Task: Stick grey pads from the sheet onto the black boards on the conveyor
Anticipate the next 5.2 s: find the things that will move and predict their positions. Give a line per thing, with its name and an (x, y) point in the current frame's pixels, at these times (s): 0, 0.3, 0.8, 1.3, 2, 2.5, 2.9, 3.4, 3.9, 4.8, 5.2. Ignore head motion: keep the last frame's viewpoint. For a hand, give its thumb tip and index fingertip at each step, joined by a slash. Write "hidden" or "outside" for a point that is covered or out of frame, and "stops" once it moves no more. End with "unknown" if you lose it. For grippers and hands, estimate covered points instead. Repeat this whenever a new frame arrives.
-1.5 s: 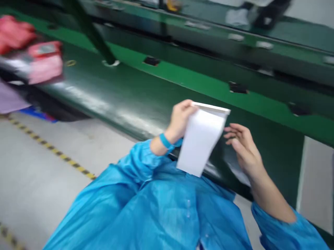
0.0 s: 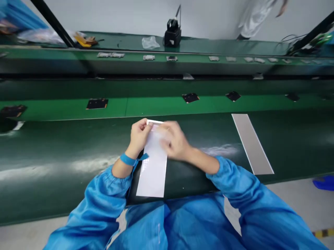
white backing sheet with grey pads: (153, 161) (155, 164) (159, 161) (158, 161) (156, 161) (156, 162) (158, 163) (159, 163) (159, 164) (157, 173) (157, 174)
left hand: (155, 125)/(149, 131) (165, 130)/(157, 136) (167, 130)/(161, 129) (164, 130)/(159, 127) (161, 129)/(157, 131) (160, 130)/(158, 130) (160, 130)/(158, 131) (160, 130)/(159, 130) (161, 132)/(159, 132) (168, 137)/(167, 140) (169, 137)/(167, 140)
right hand: (158, 142)/(152, 133) (166, 129)/(165, 130) (167, 130)/(165, 131) (167, 130)/(165, 129) (165, 131)/(167, 131) (169, 130)/(167, 131) (168, 129)/(168, 135) (168, 130)/(167, 133) (168, 132)/(164, 130) (153, 106)/(151, 101) (156, 106)/(152, 101)

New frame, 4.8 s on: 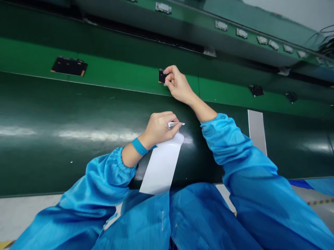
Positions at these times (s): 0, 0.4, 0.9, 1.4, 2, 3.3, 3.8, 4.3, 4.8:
right hand: (164, 80)/(162, 73) (166, 81)/(162, 73) (173, 83)/(170, 75) (175, 82)/(176, 75) (181, 83)/(184, 76) (200, 86)/(202, 82) (205, 87)/(207, 82) (202, 78)/(205, 72) (147, 85)/(148, 83)

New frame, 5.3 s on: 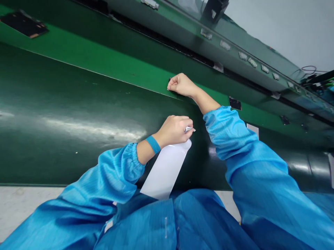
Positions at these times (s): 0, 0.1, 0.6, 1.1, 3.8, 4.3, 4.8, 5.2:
white backing sheet with grey pads: (167, 166) (167, 166) (168, 164) (173, 164) (179, 130) (181, 130) (173, 151) (172, 151)
right hand: (168, 90)/(169, 90) (170, 91)/(170, 91) (179, 92)/(177, 93) (185, 92)/(182, 94) (179, 130)/(182, 125) (188, 106)/(191, 112) (181, 113)/(184, 112) (187, 115)/(185, 116)

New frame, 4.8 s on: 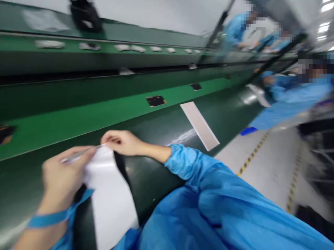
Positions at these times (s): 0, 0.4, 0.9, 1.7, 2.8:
white backing sheet with grey pads: (111, 198) (106, 202) (107, 201) (108, 204) (111, 212)
left hand: (102, 144)/(98, 148) (94, 153)/(94, 154) (94, 154)/(96, 154) (100, 153)/(101, 154) (110, 156)/(113, 157)
right hand: (98, 150)/(102, 145) (104, 148)/(103, 150) (104, 148)/(107, 151) (106, 145)/(100, 135) (63, 122)/(59, 112)

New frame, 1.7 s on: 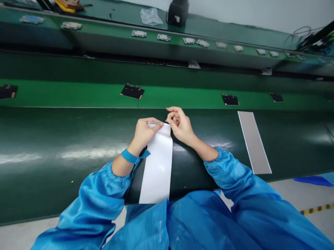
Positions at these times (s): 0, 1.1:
white backing sheet with grey pads: (157, 163) (156, 170)
left hand: (163, 124)/(162, 125) (167, 130)/(169, 132)
right hand: (168, 120)/(168, 111) (142, 93)/(143, 85)

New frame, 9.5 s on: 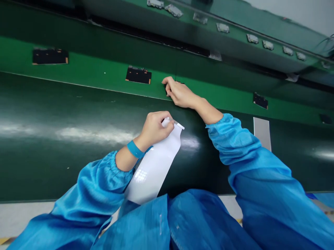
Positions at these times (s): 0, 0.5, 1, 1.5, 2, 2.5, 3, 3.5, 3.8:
white backing sheet with grey pads: (156, 162) (157, 161) (156, 162) (155, 164) (155, 164) (155, 164) (159, 153) stops
left hand: (172, 122)/(172, 126) (173, 122)/(172, 126) (173, 122)/(172, 126) (173, 123)/(173, 127) (173, 124)/(173, 127) (174, 123)/(173, 126) (165, 111)/(163, 115) stops
right hand: (168, 94)/(162, 86) (177, 95)/(170, 88) (182, 97)/(177, 88) (161, 85)/(162, 85) (163, 86)/(162, 87) (169, 88)/(169, 88) (171, 103)/(172, 105) (171, 112)/(169, 115) (171, 112)/(171, 113)

